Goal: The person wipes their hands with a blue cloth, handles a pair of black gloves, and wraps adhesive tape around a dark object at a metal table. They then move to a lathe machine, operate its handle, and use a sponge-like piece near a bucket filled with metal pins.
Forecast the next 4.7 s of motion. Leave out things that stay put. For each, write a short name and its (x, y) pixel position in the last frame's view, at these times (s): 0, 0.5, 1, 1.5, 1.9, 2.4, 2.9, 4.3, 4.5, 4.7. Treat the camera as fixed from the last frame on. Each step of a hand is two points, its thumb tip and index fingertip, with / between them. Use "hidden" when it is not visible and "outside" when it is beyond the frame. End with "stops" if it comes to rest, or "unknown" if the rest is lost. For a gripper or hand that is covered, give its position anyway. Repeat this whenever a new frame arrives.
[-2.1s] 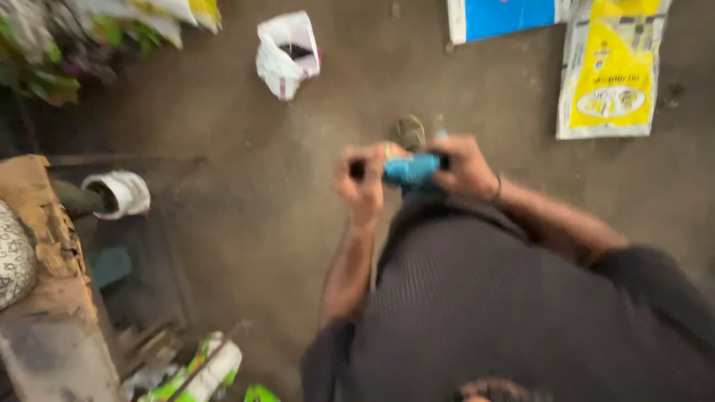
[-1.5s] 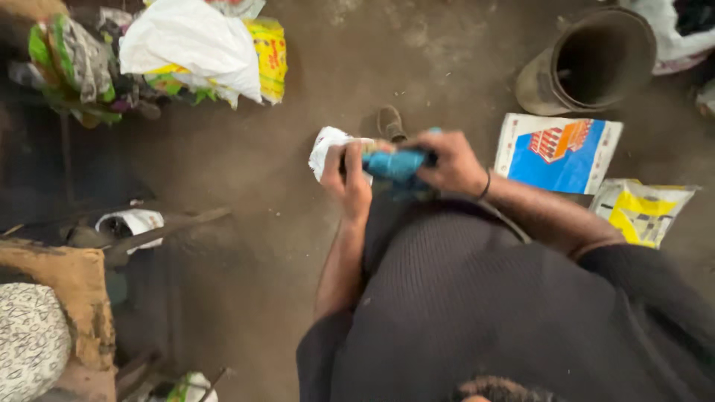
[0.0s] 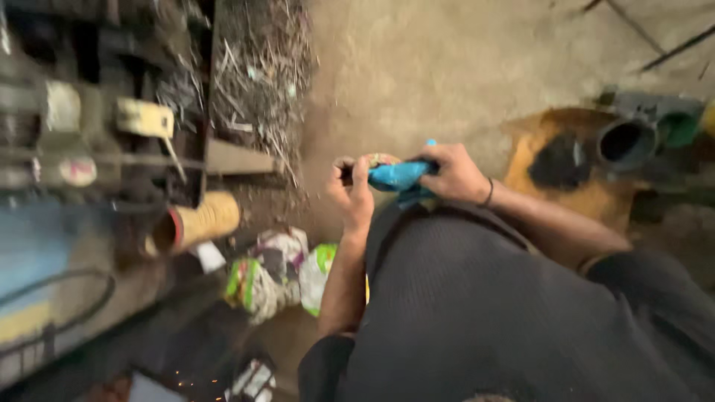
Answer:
blue patterned cloth: (400, 176) (386, 6) outside outside outside outside outside hidden hidden hidden
left hand: (359, 163)/(359, 168) outside/(341, 0) outside outside outside outside outside unknown
right hand: (423, 174)/(410, 158) (407, 7)/outside outside outside outside outside outside unknown

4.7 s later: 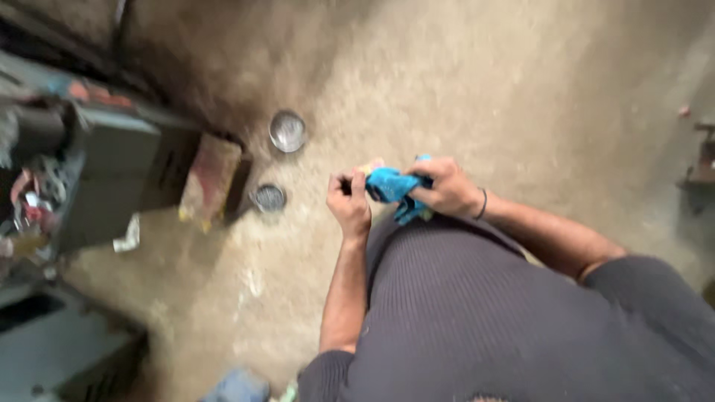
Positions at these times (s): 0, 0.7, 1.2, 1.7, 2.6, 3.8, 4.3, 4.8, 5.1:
blue patterned cloth: (394, 188) outside outside outside outside outside outside outside outside
left hand: (358, 173)/(355, 179) outside outside outside outside outside outside outside outside
right hand: (412, 186)/(405, 174) outside outside outside outside outside outside outside outside

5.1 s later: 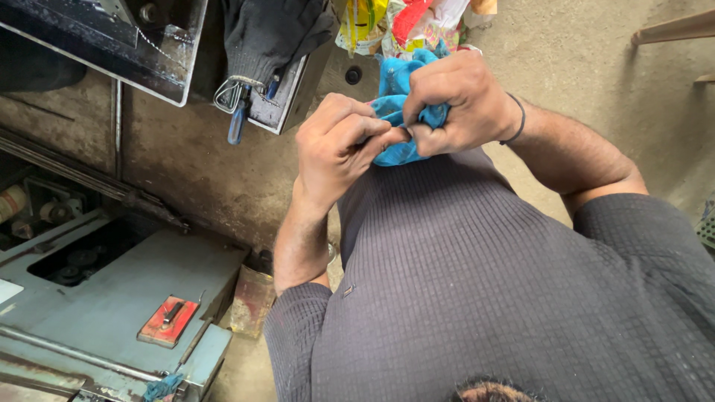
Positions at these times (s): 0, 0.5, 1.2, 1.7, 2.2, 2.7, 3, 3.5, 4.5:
blue patterned cloth: (402, 112) (410, 122) (412, 96) (380, 68) (463, 45) (434, 92) (377, 50) (386, 91) (431, 114)
black work glove: (271, 33) (271, 33) (271, 33) (271, 33) (271, 33) (268, 30) (322, 89) (289, 94) (378, 71)
left hand: (404, 136)/(382, 125) (402, 138)/(381, 125) (379, 106)/(383, 85) (401, 115)/(414, 81) (262, 68)/(221, 63) (278, 65)/(266, 59) (284, 79)/(277, 66) (259, 86)/(257, 67) (362, 91)/(363, 71)
right hand: (415, 125)/(418, 120) (413, 131)/(406, 119) (429, 53)/(427, 36) (378, 40)/(391, 55) outside (436, 30)/(447, 48) (363, 69)/(346, 14) (347, 90)/(340, 46) (428, 46)/(424, 55)

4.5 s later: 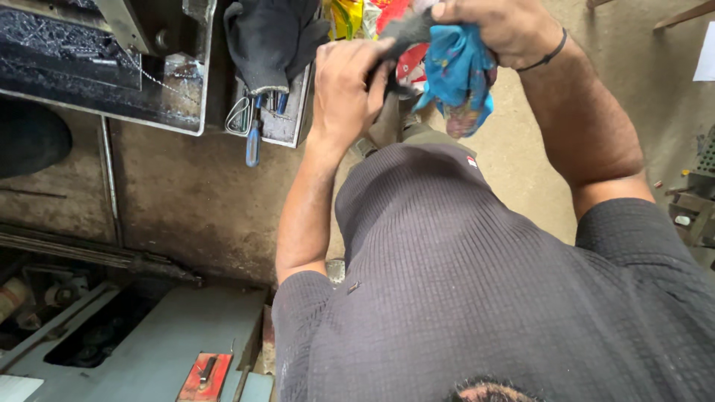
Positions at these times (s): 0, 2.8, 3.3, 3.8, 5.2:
blue patterned cloth: (458, 76) (274, 164) outside outside outside
black work glove: (397, 47) (400, 397) outside outside outside
left hand: (391, 64)/(391, 41) outside/(396, 400) outside outside outside
right hand: (444, 8)/(440, 20) (275, 170)/(251, 182) outside outside outside

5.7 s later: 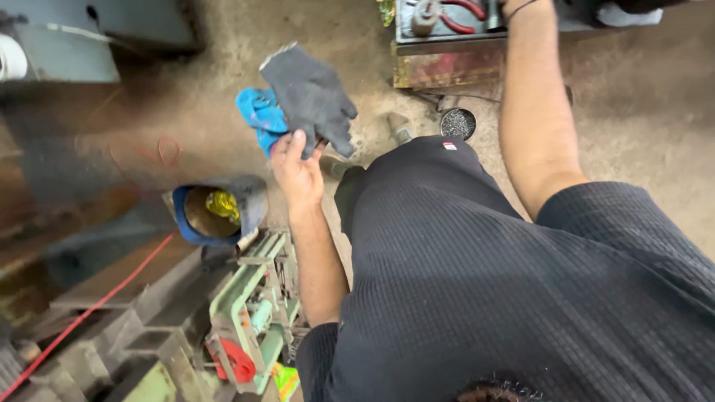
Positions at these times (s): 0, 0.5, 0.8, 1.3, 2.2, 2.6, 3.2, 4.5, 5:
blue patterned cloth: (263, 116) (222, 115) (206, 119) (196, 137) (202, 133) (203, 143) (221, 134) (235, 135) (229, 136)
black work glove: (309, 98) (272, 99) (261, 112) (251, 123) (254, 116) (247, 118) (273, 120) (293, 121) (288, 124)
pink-handled cutting pliers: hidden hidden (334, 149) (292, 166) (308, 157) (303, 151) (308, 166) (326, 147) (316, 162)
left hand: (295, 128)/(299, 125) (255, 139)/(264, 125) (241, 148)/(253, 132) (234, 160)/(244, 155) (248, 161)/(256, 148) (259, 153)/(264, 145) (263, 161)/(270, 164) (272, 151)/(287, 154) (274, 161)/(282, 167)

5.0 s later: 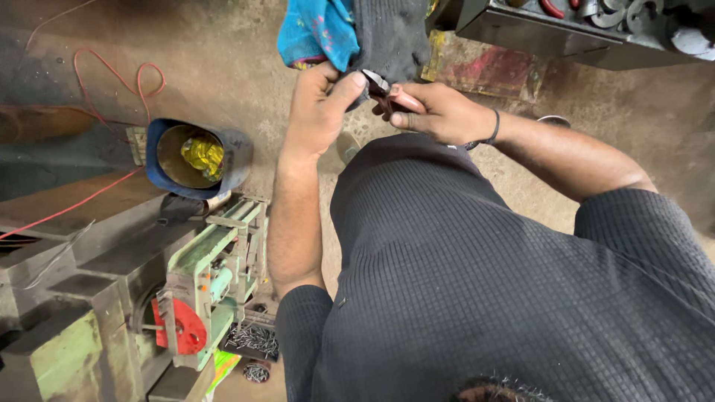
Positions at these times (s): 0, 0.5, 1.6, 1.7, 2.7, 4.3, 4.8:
blue patterned cloth: (317, 33) (299, 27) (330, 31) (326, 37) (324, 35) hidden hidden
pink-handled cutting pliers: (394, 97) (403, 101) (401, 91) (396, 94) (389, 99) (158, 358) (134, 379)
left hand: (358, 78)/(358, 91) (351, 70)/(352, 72) (372, 79)/(370, 85) (364, 78)/(365, 85) (362, 82)/(355, 90) unknown
right hand: (394, 120)/(382, 110) (400, 123)/(396, 114) (393, 112)/(396, 108) (395, 114)/(393, 111) (389, 127)/(384, 117) (148, 377)/(155, 372) (145, 384)/(141, 385)

